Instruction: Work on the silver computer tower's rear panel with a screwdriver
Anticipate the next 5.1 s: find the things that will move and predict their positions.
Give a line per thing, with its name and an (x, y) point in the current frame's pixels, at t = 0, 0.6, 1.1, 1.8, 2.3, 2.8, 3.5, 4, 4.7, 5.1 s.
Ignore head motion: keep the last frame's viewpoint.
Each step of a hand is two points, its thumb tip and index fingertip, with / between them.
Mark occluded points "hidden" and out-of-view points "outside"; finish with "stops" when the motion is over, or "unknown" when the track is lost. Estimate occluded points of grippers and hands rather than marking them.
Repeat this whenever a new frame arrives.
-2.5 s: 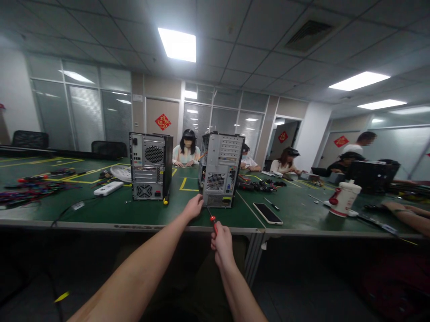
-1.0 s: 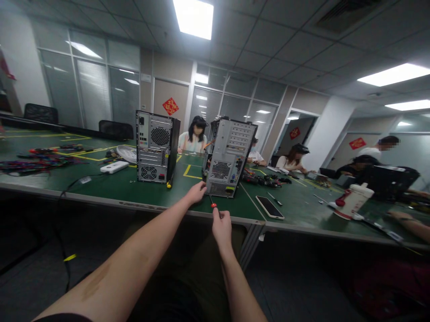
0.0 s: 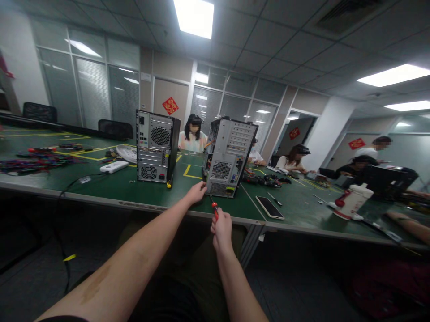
right hand: (220, 206)/(217, 213) (215, 213)/(217, 210) (216, 205)/(219, 212) (213, 216)/(214, 211) unknown

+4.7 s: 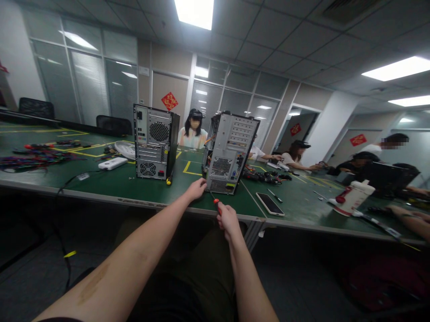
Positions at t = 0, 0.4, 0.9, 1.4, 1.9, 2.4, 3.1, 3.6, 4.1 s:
right hand: (219, 201)/(220, 210) (217, 202)/(218, 210) (213, 208)/(216, 210) (214, 212)/(220, 209) (220, 213)/(220, 205) (217, 205)/(219, 210) (215, 211)/(216, 208) (214, 207)/(217, 211) unknown

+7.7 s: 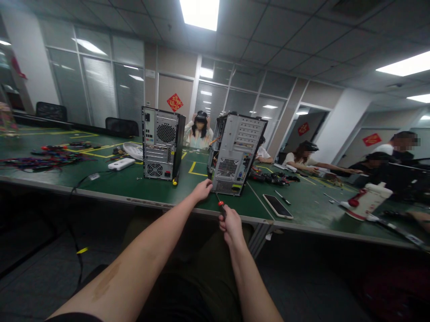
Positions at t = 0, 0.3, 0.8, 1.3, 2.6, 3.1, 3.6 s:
right hand: (226, 202)/(225, 210) (220, 207)/(224, 213) (222, 204)/(224, 211) (221, 208)/(224, 212) (220, 211)/(221, 207) (221, 203)/(223, 209) (220, 207)/(224, 209)

